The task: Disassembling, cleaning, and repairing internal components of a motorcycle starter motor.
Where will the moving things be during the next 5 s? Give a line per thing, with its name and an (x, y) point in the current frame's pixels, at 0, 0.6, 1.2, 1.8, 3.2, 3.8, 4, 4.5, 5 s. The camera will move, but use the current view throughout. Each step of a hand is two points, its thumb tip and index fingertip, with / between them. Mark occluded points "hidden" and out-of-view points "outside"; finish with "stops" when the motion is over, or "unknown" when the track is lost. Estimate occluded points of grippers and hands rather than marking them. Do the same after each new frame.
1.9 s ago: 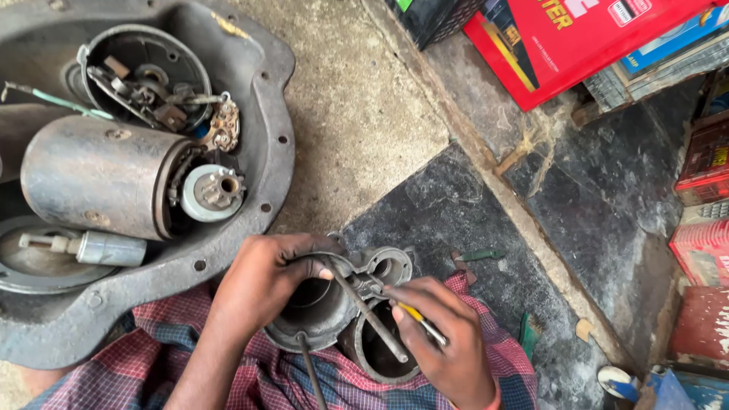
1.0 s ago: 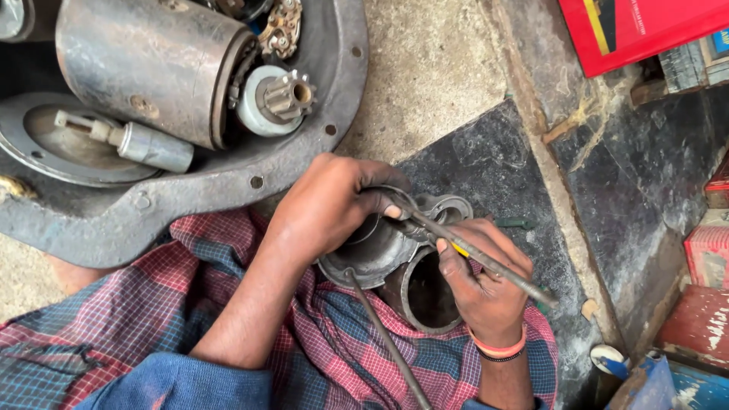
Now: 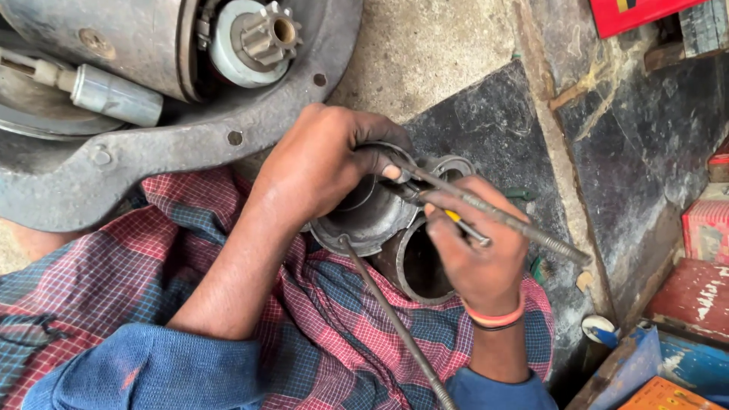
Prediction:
small yellow-handled screwdriver: (451, 215) (462, 209) (487, 215) (445, 225) (452, 222) (449, 225) (449, 224) (453, 233) (435, 230)
left hand: (398, 167)/(406, 142) (394, 166)/(405, 137) (398, 171)/(403, 144) (400, 174)/(405, 144) (394, 175)/(400, 144) (393, 176)/(398, 142) (393, 179)/(398, 145) (407, 191)/(411, 169) (414, 185)/(414, 172)
right hand: (436, 211)/(432, 197) (444, 206)/(434, 198) (468, 213)/(474, 200) (428, 222)/(431, 197) (430, 217)/(430, 200) (431, 228)/(439, 204) (427, 228)/(436, 204) (435, 234)/(441, 212) (426, 240)/(432, 212)

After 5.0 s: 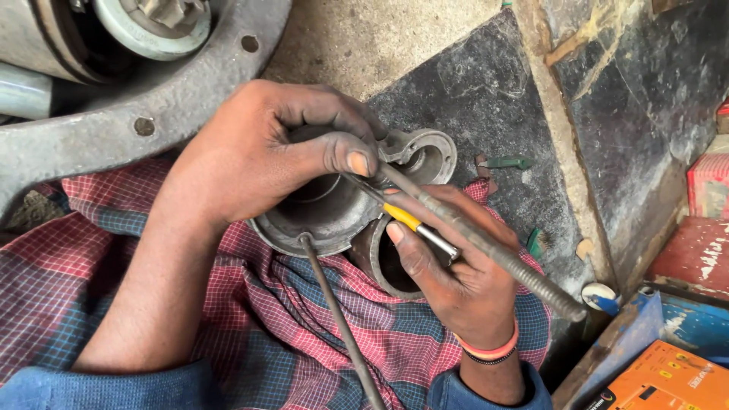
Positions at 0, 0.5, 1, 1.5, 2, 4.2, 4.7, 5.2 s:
grey starter drive housing with two long bolts: (336, 196) (333, 196) (341, 173) (345, 159) (346, 166) hidden hidden (609, 198)
small yellow-handled screwdriver: (401, 215) (376, 218) (332, 206) (332, 198) (333, 197) (507, 148) (618, 201) outside
left hand: (369, 164)/(372, 146) (370, 185)/(370, 148) (386, 158)/(379, 124) (388, 149)/(382, 109) (385, 151)/(379, 123) unknown
right hand: (392, 228)/(396, 194) (372, 232)/(377, 199) (325, 207)/(312, 188) (330, 198)/(315, 171) (336, 199)/(321, 172) (530, 141)/(515, 136) (348, 187)/(353, 175) outside/(712, 214)

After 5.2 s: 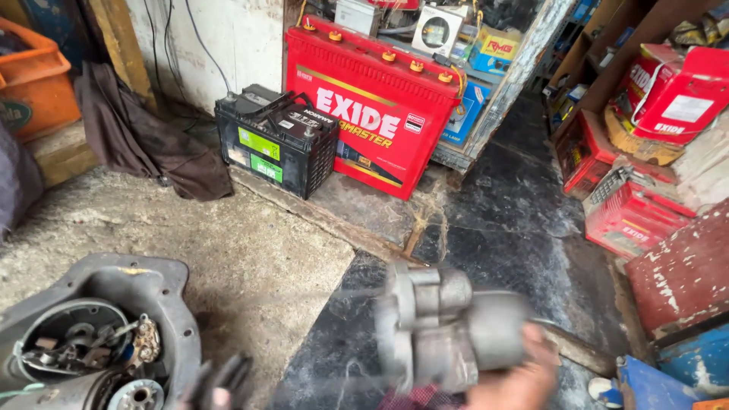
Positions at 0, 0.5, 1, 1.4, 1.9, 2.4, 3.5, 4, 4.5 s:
grey starter drive housing with two long bolts: (444, 328) (411, 326) (390, 341) (411, 330) (387, 313) (351, 322) (370, 297) (347, 327) (347, 327)
small yellow-handled screwdriver: (540, 322) (531, 321) (520, 319) (512, 318) hidden hidden hidden (485, 309) (422, 335)
left hand: (221, 392)/(208, 363) (193, 366)/(190, 347) (192, 365)/(193, 348) (237, 363)/(244, 350) (278, 385)/(278, 365) (269, 343)/(264, 336) (300, 269)/(301, 244) outside/(251, 396) outside
right hand: (523, 326)/(510, 300) (416, 321)/(452, 292) (389, 336)/(423, 301) (455, 323)/(474, 296) (449, 292)/(435, 289) (390, 315)/(392, 312) (504, 313)/(497, 307) (488, 304)/(474, 300) (421, 310)/(419, 318)

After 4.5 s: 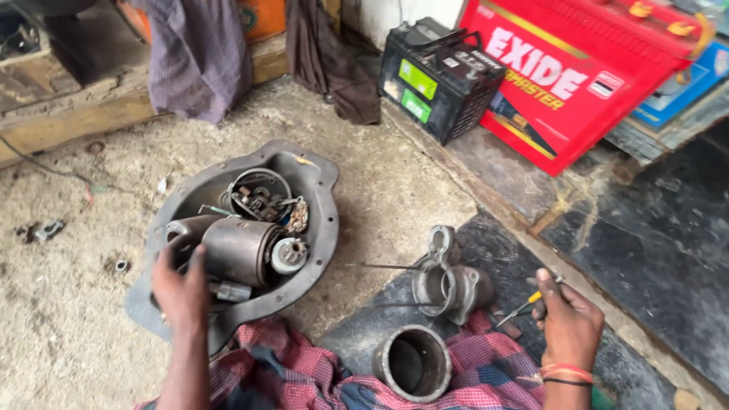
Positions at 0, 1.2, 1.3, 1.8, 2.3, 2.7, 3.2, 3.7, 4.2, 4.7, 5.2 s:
small yellow-handled screwdriver: (533, 298) (500, 296) (492, 301) (474, 305) (475, 305) (481, 305) (483, 294) (569, 290) outside outside outside
round grey metal end cap: (260, 195) (260, 195) (260, 195) (264, 175) (272, 185) (284, 207) (281, 165) (325, 355) outside outside outside
left hand: (199, 251)/(190, 241) (175, 213)/(148, 201) (208, 184)/(190, 168) (252, 164)/(245, 142) (262, 202)/(252, 157) (317, 214)/(301, 171) (292, 202)/(281, 148) unknown
right hand: (544, 274)/(535, 281) (494, 297)/(488, 287) (482, 303)/(480, 296) (460, 307)/(463, 305) (461, 303)/(461, 302) (463, 303)/(465, 302) (466, 295)/(468, 291) (578, 302)/(578, 295) outside outside outside

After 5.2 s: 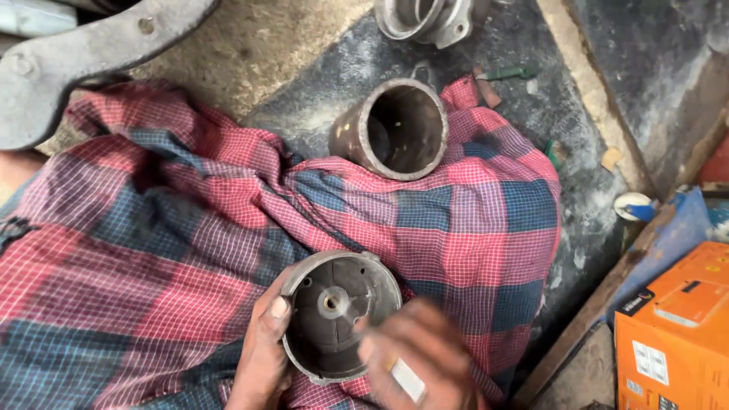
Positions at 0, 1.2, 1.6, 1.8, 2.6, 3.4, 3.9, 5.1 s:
small yellow-handled screwdriver: (390, 358) (431, 341) (447, 322) (437, 349) (378, 313) (375, 308) (372, 314) (382, 286)
round grey metal end cap: (339, 315) (358, 313) (339, 284) (338, 281) (327, 286) (319, 293) (325, 286) (326, 263)
left hand: (276, 300)/(324, 269) (341, 300)/(339, 261) (302, 245)/(333, 228) (297, 235)/(328, 226) (300, 242)/(332, 241) (309, 247)/(333, 244) (317, 255)/(332, 240) (319, 234)/(329, 226)
right hand: (364, 348)/(363, 337) (398, 342)/(402, 327) (433, 327)/(432, 305) (400, 342)/(414, 322) (341, 301)/(341, 282) (341, 296)/(339, 281) (340, 293)/(340, 273) (350, 277)/(347, 256)

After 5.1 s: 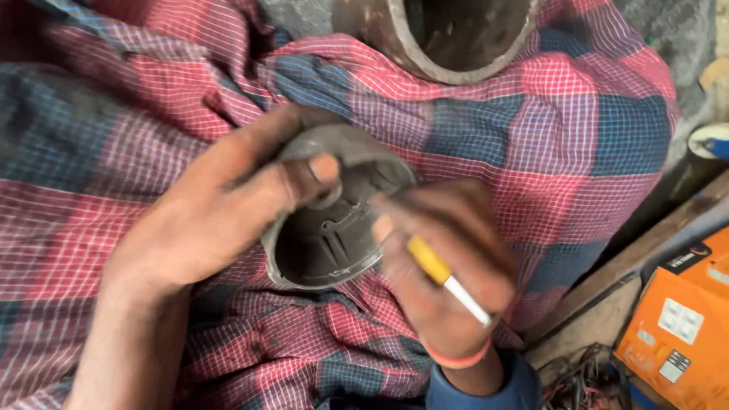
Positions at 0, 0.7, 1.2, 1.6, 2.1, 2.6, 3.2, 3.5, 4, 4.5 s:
small yellow-handled screwdriver: (427, 260) (417, 259) (424, 254) (420, 256) (419, 248) (374, 292) (373, 296) (371, 291) (384, 279) (394, 267)
left hand: (332, 169)/(345, 154) (331, 158)/(351, 129) (333, 168)/(348, 129) (336, 168)/(348, 133) (324, 150)/(342, 127) (324, 149)/(343, 130) (327, 151)/(347, 133) (319, 144)/(347, 135) (319, 143)/(348, 127) (329, 150)/(346, 130)
right hand: (376, 239)/(376, 209) (367, 234)/(368, 206) (369, 232)/(366, 203) (360, 229)/(360, 204) (358, 224)/(357, 199) (342, 235)/(340, 213) (336, 235)/(336, 214) (328, 231)/(326, 211) (336, 230)/(331, 210) (358, 226)/(359, 202)

